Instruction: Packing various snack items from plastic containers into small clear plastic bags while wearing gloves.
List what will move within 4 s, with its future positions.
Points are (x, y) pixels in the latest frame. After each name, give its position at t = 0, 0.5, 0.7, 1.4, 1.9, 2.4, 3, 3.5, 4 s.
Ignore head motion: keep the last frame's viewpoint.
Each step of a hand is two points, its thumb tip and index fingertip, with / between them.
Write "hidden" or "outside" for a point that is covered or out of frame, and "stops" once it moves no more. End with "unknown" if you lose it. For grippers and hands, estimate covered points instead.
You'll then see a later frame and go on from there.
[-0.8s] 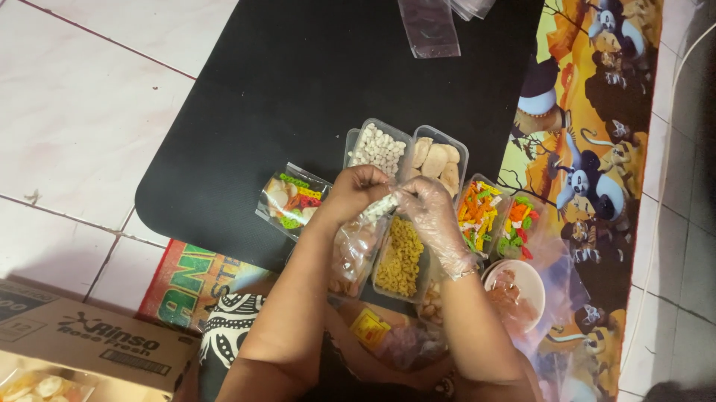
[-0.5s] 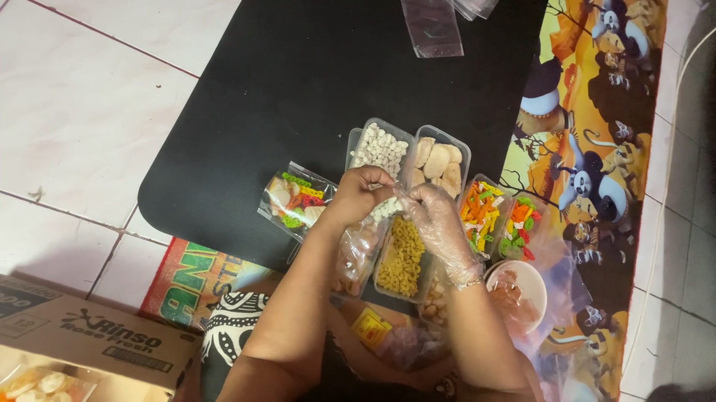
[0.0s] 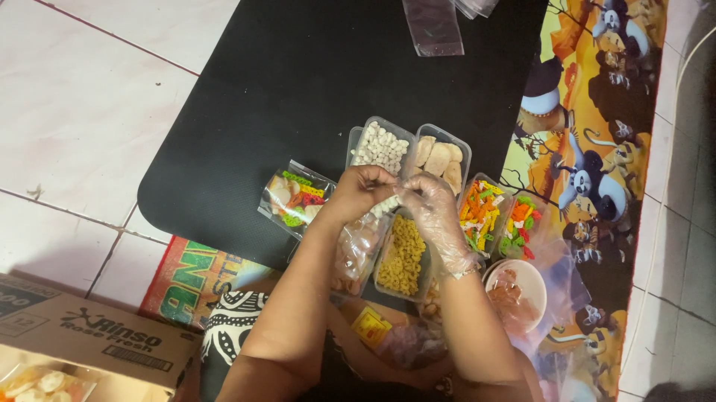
small clear bag of white snacks: (386, 205) (389, 203) (389, 208) (389, 212) (388, 210) (400, 210) (444, 259) (477, 331) (468, 332)
left hand: (398, 192)/(397, 186) (394, 190)/(395, 187) (396, 195)/(399, 193) (402, 200)/(400, 197) (398, 197)/(398, 196) (386, 175)/(395, 179) (276, 145)/(252, 131) (254, 159)/(250, 151) (268, 219)/(256, 194)
right hand: (396, 194)/(403, 190) (404, 197)/(404, 199) (407, 202)/(406, 207) (409, 200)/(410, 207) (407, 202)/(409, 205) (410, 207)/(413, 203) (459, 257)/(457, 244) (495, 333)/(493, 315) (491, 343)/(490, 323)

